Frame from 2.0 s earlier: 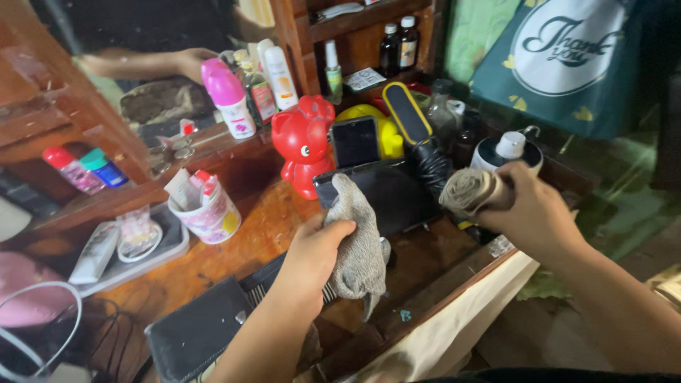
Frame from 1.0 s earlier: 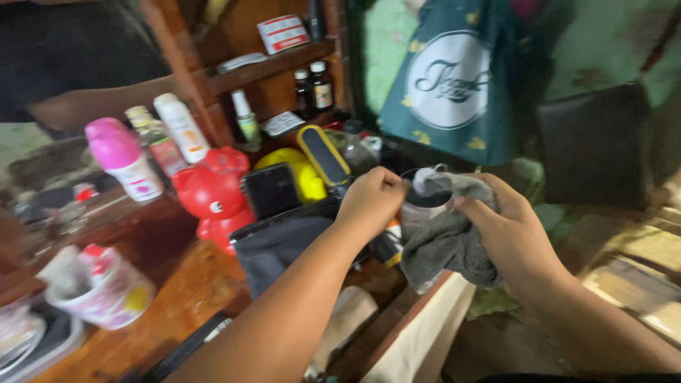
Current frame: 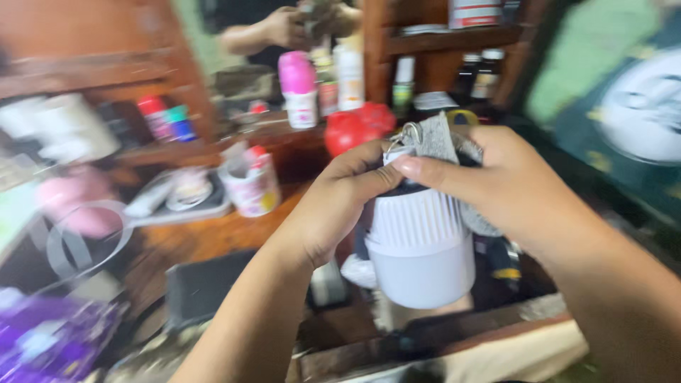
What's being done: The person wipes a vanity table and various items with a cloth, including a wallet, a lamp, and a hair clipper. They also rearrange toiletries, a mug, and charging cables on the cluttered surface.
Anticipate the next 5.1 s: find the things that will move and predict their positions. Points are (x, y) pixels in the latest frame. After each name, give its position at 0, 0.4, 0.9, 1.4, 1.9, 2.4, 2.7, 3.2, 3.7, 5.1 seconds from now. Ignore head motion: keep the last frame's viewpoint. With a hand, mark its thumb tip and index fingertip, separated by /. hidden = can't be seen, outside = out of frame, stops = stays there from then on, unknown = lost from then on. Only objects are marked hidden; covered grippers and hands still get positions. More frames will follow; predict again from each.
gray wiping cloth: (455, 160) (201, 188) (201, 166) (157, 200) (183, 223) (186, 188) (188, 162) (156, 112) (179, 129) (515, 244)
white hanging bulb lamp: (418, 236) (198, 253) (111, 227) (40, 173) (89, 154) (120, 129) (132, 96) (110, 35) (126, 60) (122, 62)
left hand: (398, 164)/(414, 160) (194, 171)/(211, 150) (26, 159)/(82, 175) outside outside/(57, 78) (36, 51)/(69, 63) (48, 32)/(75, 39) outside outside (377, 236)/(380, 236)
right hand: (416, 167)/(404, 156) (217, 234)/(197, 182) (196, 170)/(185, 169) (173, 172)/(124, 203) (162, 136)/(134, 149) (175, 118)/(158, 133) (189, 97)/(153, 109) (157, 51)/(113, 67) (178, 90)/(138, 101) (517, 214)/(505, 220)

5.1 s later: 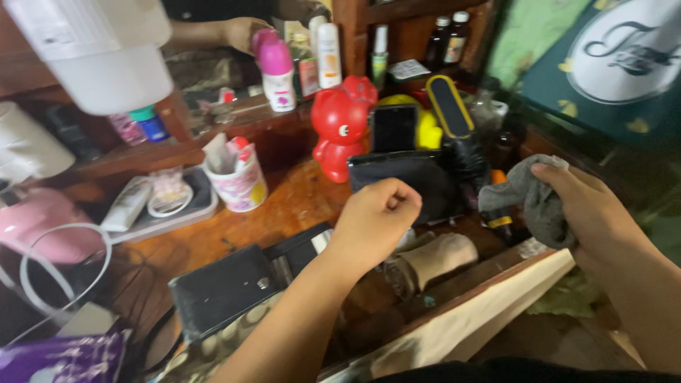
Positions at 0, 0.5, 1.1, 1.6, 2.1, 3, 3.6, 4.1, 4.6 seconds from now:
gray wiping cloth: (534, 197) (538, 235) (547, 225) (554, 172) (488, 225) (437, 141) (398, 199) (507, 211) (544, 196)
black and yellow hair straightener with cord: (466, 151) (474, 153) (481, 152) (425, 106) (423, 131) (387, 102) (304, 201) (311, 208) (320, 245)
black clutch pouch: (410, 181) (410, 181) (410, 181) (410, 181) (410, 181) (410, 181) (410, 181) (410, 181) (431, 189)
white bottle with orange cap: (498, 183) (498, 183) (498, 183) (498, 183) (473, 229) (453, 249) stops
left hand: (414, 206)/(413, 206) (508, 175)/(508, 191) (508, 178)/(498, 182) (446, 139)/(445, 145) (435, 167)/(434, 173) (381, 135)/(401, 137) (321, 193)/(315, 207) (328, 215)/(316, 229) (403, 179)/(364, 174)
right hand: (535, 168)/(521, 176) (516, 202)/(507, 206) (526, 196)/(515, 202) (552, 151)/(542, 155) (480, 236)/(487, 205) (404, 182)/(386, 142) (379, 200)/(369, 202) (496, 206)/(487, 213) (538, 189)/(527, 197)

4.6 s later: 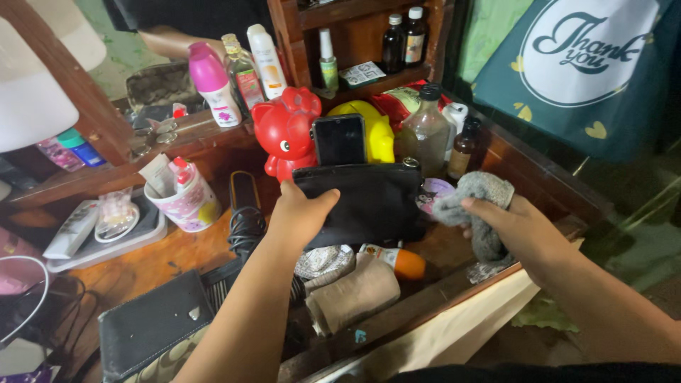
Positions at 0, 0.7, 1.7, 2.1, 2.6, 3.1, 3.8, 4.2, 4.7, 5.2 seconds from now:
gray wiping cloth: (479, 210) (442, 207) (314, 193) (266, 185) (129, 231) (145, 259) (415, 202) (417, 222) (463, 204) (541, 184)
black clutch pouch: (364, 204) (289, 168) (65, 252) (69, 333) (126, 339) (109, 345) (151, 322) stops
round purple cartoon tin: (434, 195) (421, 200) (280, 201) (221, 193) (73, 255) (107, 293) (126, 274) stops
black smartphone: (340, 143) (340, 143) (340, 143) (340, 143) (340, 143) (340, 143) (340, 143) (336, 166) (383, 160) (481, 218)
left hand: (333, 195)/(296, 189) (240, 161)/(246, 145) (38, 250)/(35, 233) (17, 332)/(22, 329) (79, 351)/(79, 348) (50, 363)/(61, 366) (155, 240)/(164, 254) (325, 183)/(310, 189) (375, 162)/(364, 159) (480, 194)/(476, 185)
right hand: (470, 203)/(464, 209) (423, 212)/(435, 189) (275, 225)/(285, 189) (205, 220)/(223, 179) (39, 288)/(55, 229) (67, 304)/(74, 266) (356, 182)/(359, 191) (385, 210)/(400, 219) (459, 179)/(451, 180) (559, 149)/(543, 155)

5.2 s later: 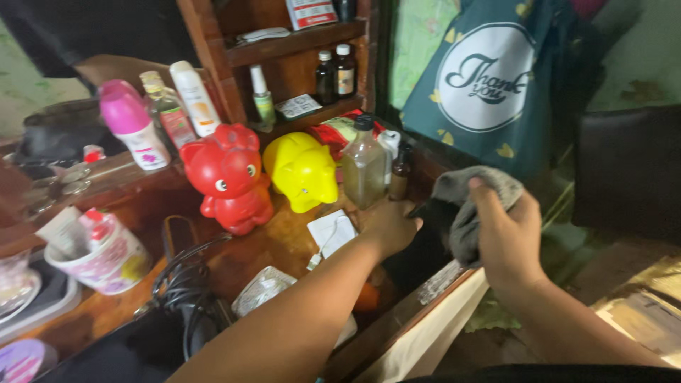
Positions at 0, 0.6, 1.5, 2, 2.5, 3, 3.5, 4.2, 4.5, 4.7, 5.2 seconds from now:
gray wiping cloth: (471, 204) (456, 220) (392, 216) (295, 254) (232, 240) (239, 275) stops
black smartphone: (421, 247) (419, 258) (386, 283) (386, 283) (386, 283) hidden hidden hidden hidden hidden hidden
white paper receipt: (333, 233) (333, 233) (334, 242) (203, 212) (94, 250) outside outside outside outside stops
short white USB cable: (322, 248) (322, 248) (310, 268) (206, 247) (101, 299) outside outside outside outside outside outside
left hand: (419, 221)/(414, 211) (418, 236)/(410, 229) (325, 235)/(304, 226) (168, 209)/(147, 216) (34, 273)/(34, 268) outside outside outside outside outside outside
right hand: (477, 180)/(464, 185) (454, 196)/(445, 202) (375, 203)/(372, 199) (292, 269)/(279, 254) (196, 258)/(185, 233) (40, 336)/(48, 332) outside outside outside outside outside

